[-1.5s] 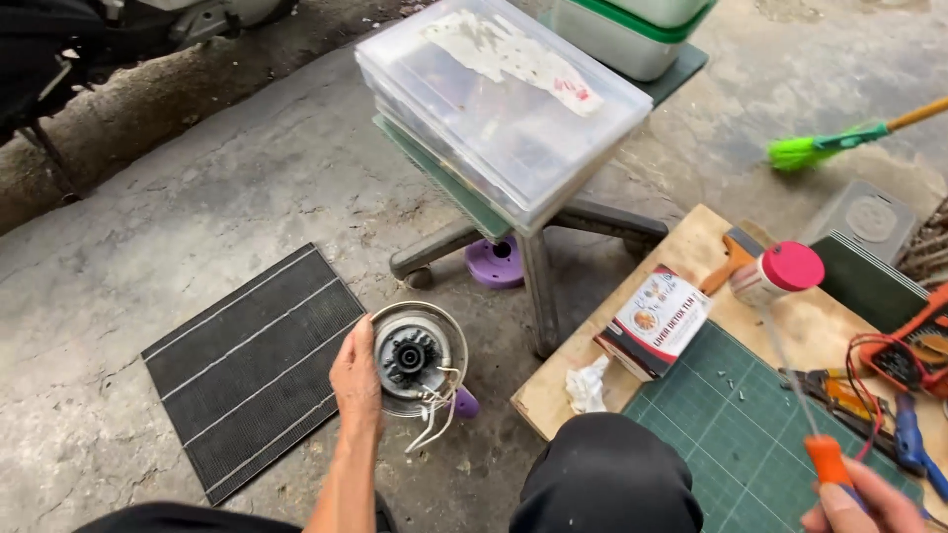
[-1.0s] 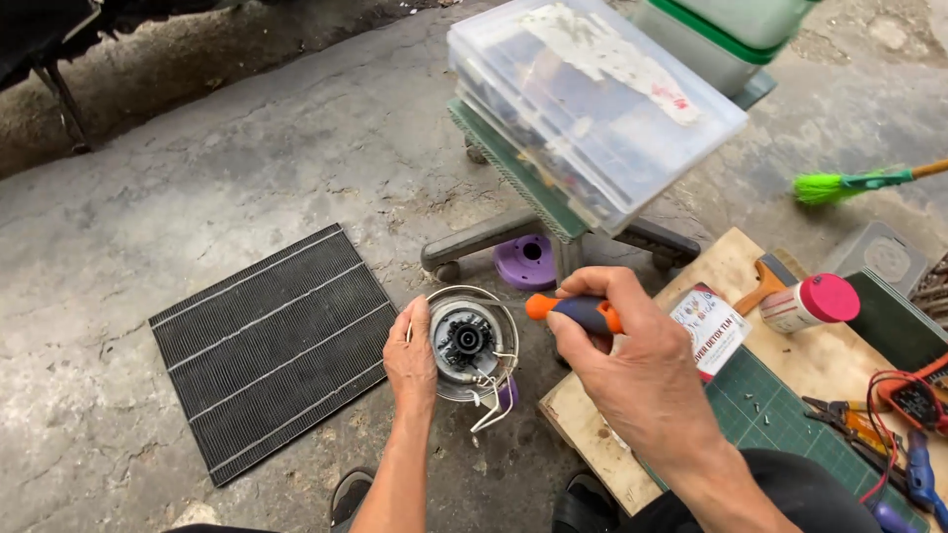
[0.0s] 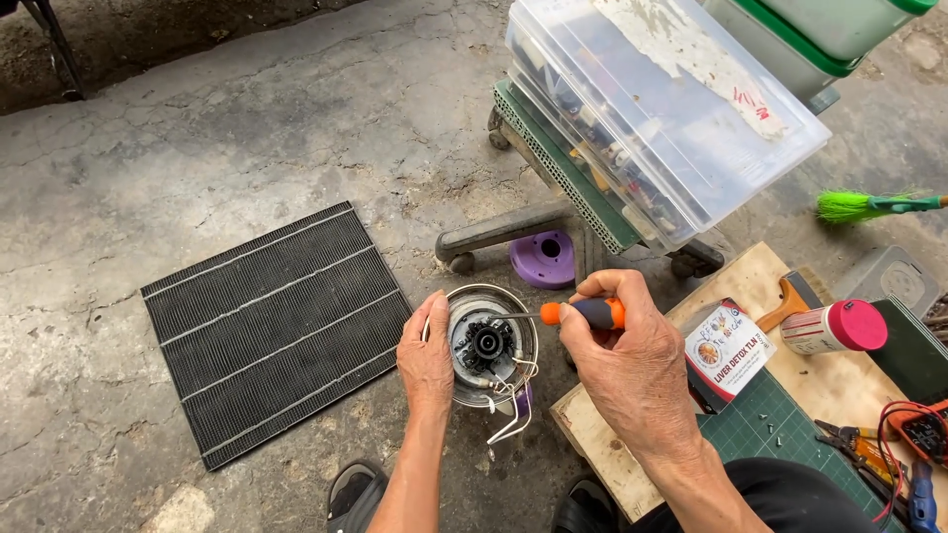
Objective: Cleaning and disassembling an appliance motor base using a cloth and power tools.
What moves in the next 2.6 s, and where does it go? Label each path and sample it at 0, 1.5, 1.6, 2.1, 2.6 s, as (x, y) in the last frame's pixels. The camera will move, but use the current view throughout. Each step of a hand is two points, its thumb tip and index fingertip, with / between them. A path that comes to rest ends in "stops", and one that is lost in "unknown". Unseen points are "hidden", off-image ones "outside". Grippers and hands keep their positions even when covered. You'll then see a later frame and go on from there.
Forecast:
orange and blue screwdriver: (564, 314) (537, 305) (538, 305) (539, 299) (625, 392)
right hand: (569, 318)/(581, 303) (534, 313)/(559, 300) (535, 315)/(556, 298) (531, 302)/(561, 291) (630, 400)/(643, 395)

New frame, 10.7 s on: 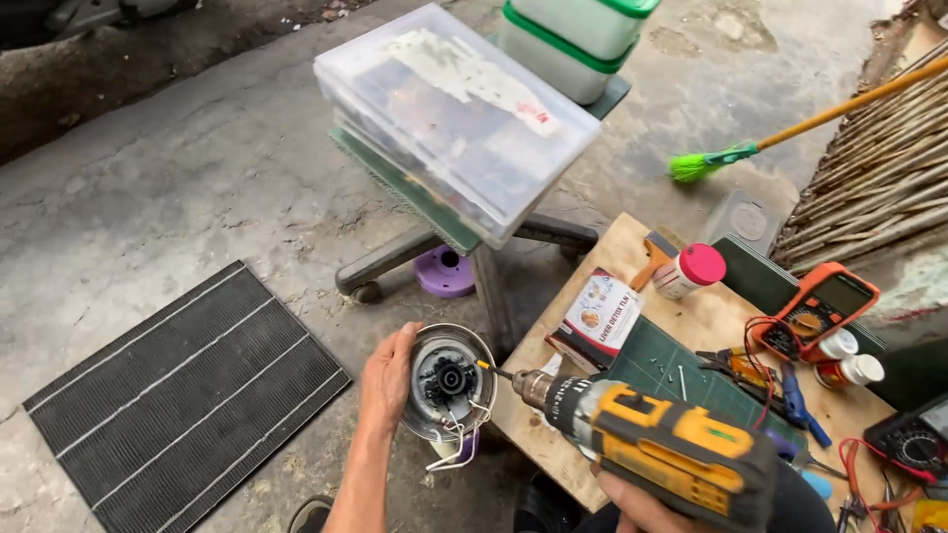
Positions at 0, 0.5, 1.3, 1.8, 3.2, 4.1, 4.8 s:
yellow and black cordless drill: (652, 437) (567, 370) (566, 367) (546, 367) (562, 318) (557, 320) (571, 332)
left hand: (409, 324)/(426, 327) (399, 327)/(417, 322) (402, 328)/(419, 324) (409, 328)/(423, 326) (426, 333)/(422, 323) (422, 335)/(420, 324) (418, 337)/(417, 327)
right hand: (598, 475)/(615, 456) (544, 407)/(545, 375) (538, 403)/(540, 379) (556, 394)/(522, 337) (530, 362)/(535, 366) (528, 368)/(540, 377) (536, 379)/(535, 372)

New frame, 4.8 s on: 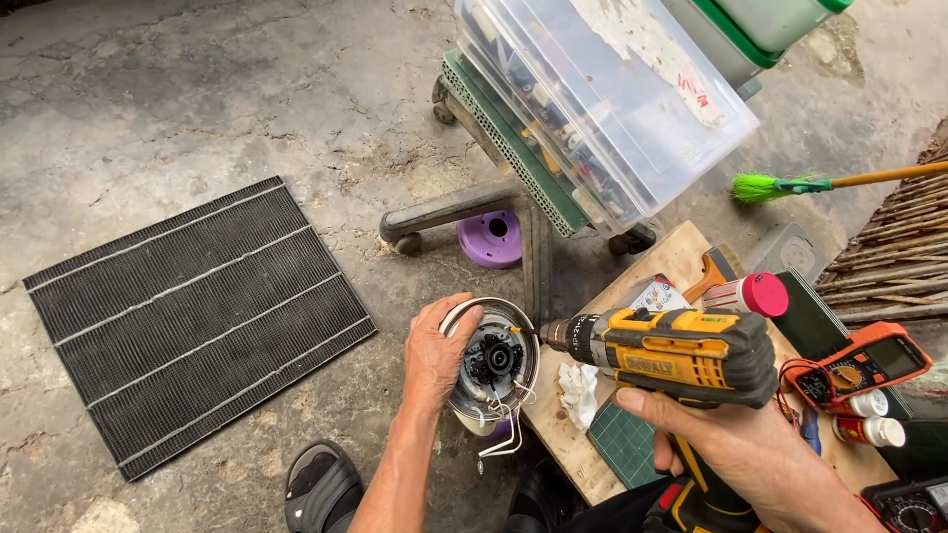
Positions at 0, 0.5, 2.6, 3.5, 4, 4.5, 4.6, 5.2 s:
yellow and black cordless drill: (674, 352) (715, 367) hidden hidden (634, 398) (621, 393) stops
left hand: (478, 312)/(473, 298) (488, 328)/(510, 308) (658, 410)/(658, 401) (457, 347)/(436, 321) (469, 358)/(446, 314) stops
right hand: (625, 394)/(616, 383) (647, 398)/(628, 412) unknown

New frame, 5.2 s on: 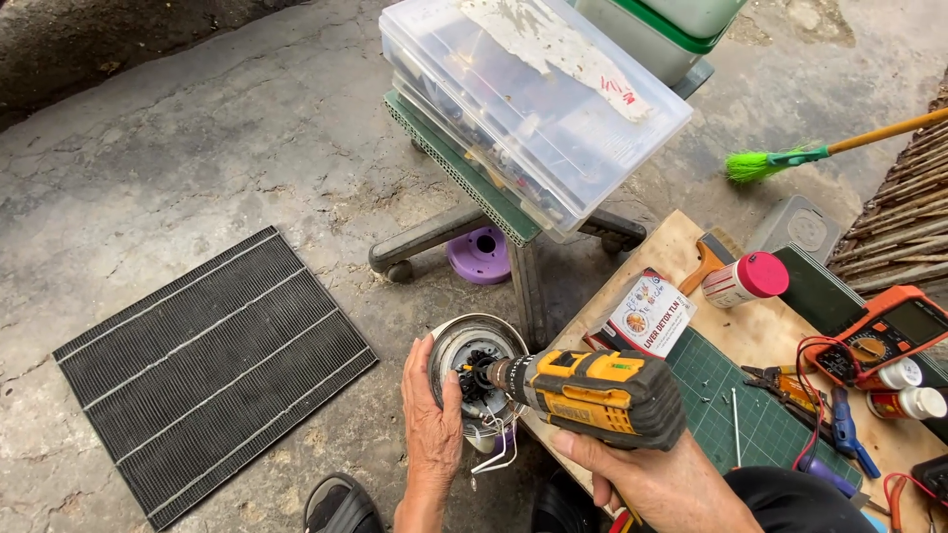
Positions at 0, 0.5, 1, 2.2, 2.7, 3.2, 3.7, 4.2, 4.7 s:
yellow and black cordless drill: (595, 394) (568, 353) (566, 371) (573, 359) (572, 365) (773, 339) outside outside (844, 409)
left hand: (448, 375)/(429, 339) (445, 364)/(429, 333) (441, 358)/(433, 328) (459, 376)/(463, 357) (461, 374)/(461, 361) (450, 358)/(446, 352) (673, 428)/(674, 434) (664, 419)/(668, 422) (528, 426)/(543, 426)
right hand: (558, 435)/(554, 411) (554, 415)/(540, 383) (542, 420)/(533, 396) (549, 419)/(542, 394) (552, 424)/(548, 408) (696, 388)/(687, 380) (874, 408)/(847, 392) (892, 419)/(861, 383) (776, 444)/(757, 417)

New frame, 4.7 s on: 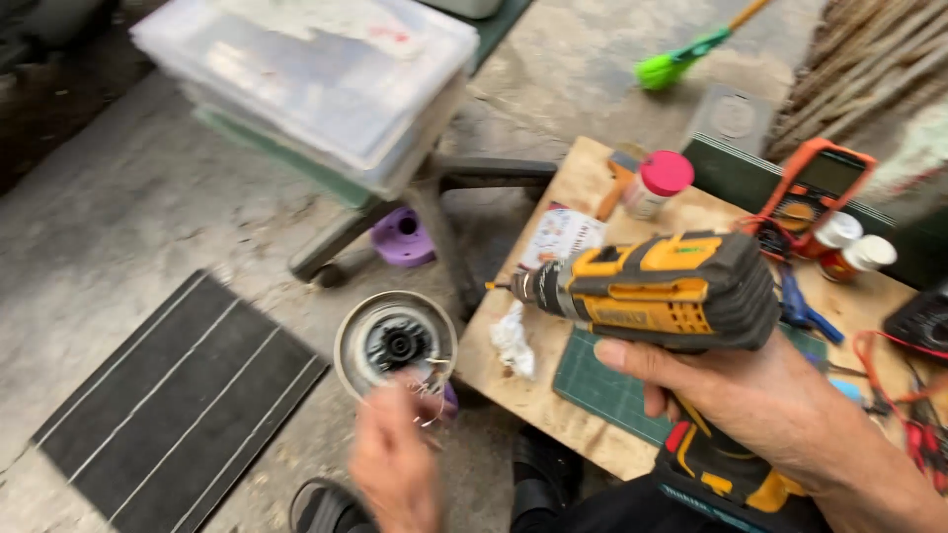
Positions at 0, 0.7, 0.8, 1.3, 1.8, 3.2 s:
yellow and black cordless drill: (659, 292) (493, 385) (493, 380) (494, 380) (477, 362) (470, 373)
round metal appliance base with wires: (396, 345) (383, 362) (381, 361) (382, 362) (385, 363) (387, 355)
left hand: (398, 396)/(423, 392) (337, 367)/(322, 340) (343, 364)/(321, 341) (341, 364)/(323, 342) stops
right hand: (600, 345)/(593, 324) (459, 436)/(469, 427) (458, 432)/(468, 424) (461, 432)/(463, 419) (472, 417)/(453, 382) (449, 418)/(436, 381)

